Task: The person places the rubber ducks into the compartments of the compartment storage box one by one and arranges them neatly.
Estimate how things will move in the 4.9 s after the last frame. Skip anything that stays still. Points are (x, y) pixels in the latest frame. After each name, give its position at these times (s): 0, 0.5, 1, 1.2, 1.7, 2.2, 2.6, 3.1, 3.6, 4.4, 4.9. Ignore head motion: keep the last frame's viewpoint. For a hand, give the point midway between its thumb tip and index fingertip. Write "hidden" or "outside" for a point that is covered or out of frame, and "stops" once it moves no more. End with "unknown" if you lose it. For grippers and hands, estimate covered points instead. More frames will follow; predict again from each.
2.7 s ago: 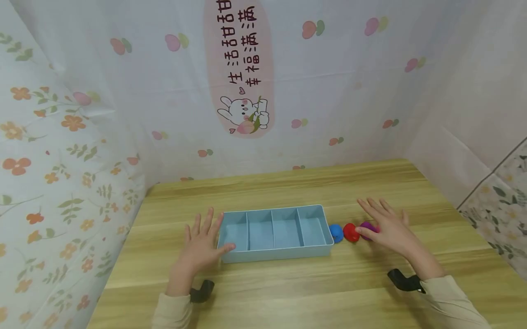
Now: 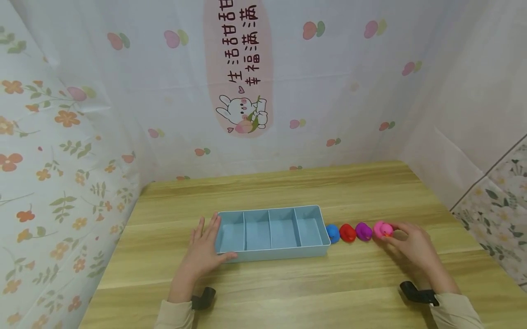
pink rubber duck: (383, 230) (374, 224) (356, 219) (350, 217) (334, 212) (319, 209) (307, 210) (287, 212) (269, 215) (243, 222) (236, 224)
right hand: (390, 232) (381, 227) (361, 221) (355, 220) (338, 214) (323, 209) (310, 212) (291, 214) (272, 218) (245, 225) (238, 227)

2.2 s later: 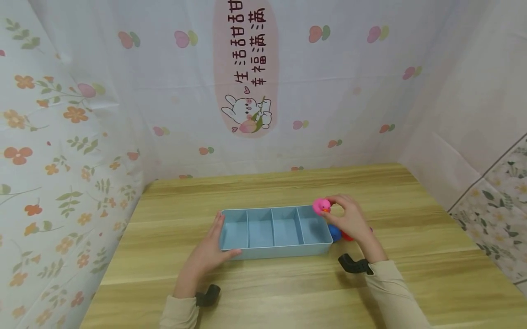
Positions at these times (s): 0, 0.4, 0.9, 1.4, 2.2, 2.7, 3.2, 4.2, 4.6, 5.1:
pink rubber duck: (322, 207) (310, 209) (291, 211) (273, 213) (247, 220) (241, 222) (236, 227) (233, 232) stops
right hand: (326, 208) (313, 211) (294, 213) (275, 216) (249, 222) (242, 225) (236, 230) (238, 235) (237, 234) (243, 226)

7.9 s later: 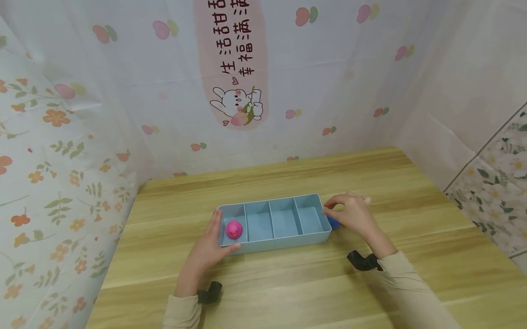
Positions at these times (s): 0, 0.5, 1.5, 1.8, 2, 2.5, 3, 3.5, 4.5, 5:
purple rubber duck: (360, 217) (360, 217) (362, 217) (362, 217) (362, 217) (362, 216) (361, 210) (357, 209) (338, 205) (326, 206)
right hand: (327, 211) (349, 210) (364, 216) (364, 218) (364, 219) (365, 217) (364, 212) (361, 211) (341, 207) (329, 208)

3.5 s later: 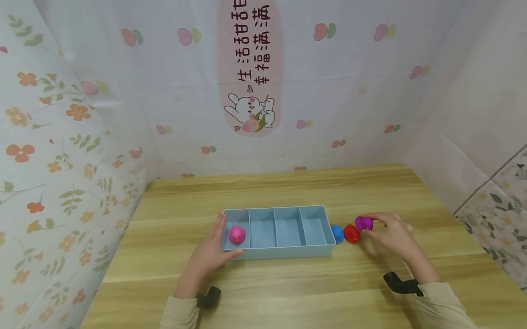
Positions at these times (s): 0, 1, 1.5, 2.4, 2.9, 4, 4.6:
purple rubber duck: (364, 223) (345, 217) (333, 217) (312, 218) (297, 218) (266, 224) (262, 228)
right hand: (368, 225) (347, 220) (335, 220) (313, 221) (299, 221) (267, 228) (263, 232)

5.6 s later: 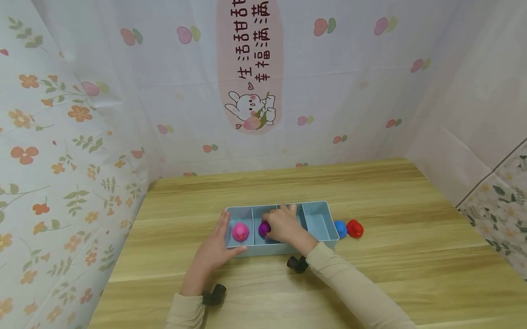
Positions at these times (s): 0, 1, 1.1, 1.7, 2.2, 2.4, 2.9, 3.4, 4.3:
right hand: (267, 233) (268, 226) (270, 222) (278, 219) (288, 215) (294, 215) (308, 214) (323, 213) (353, 219)

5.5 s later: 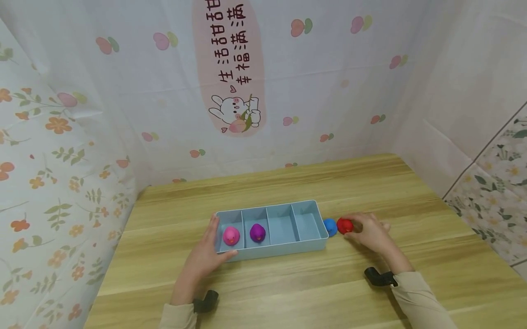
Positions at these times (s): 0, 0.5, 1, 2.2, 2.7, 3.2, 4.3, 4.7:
red rubber duck: (345, 226) (347, 225) (345, 219) (325, 212) (311, 211) (295, 215) (278, 226) (278, 227)
right hand: (347, 227) (350, 225) (350, 220) (328, 213) (315, 211) (299, 216) (282, 229) (281, 231)

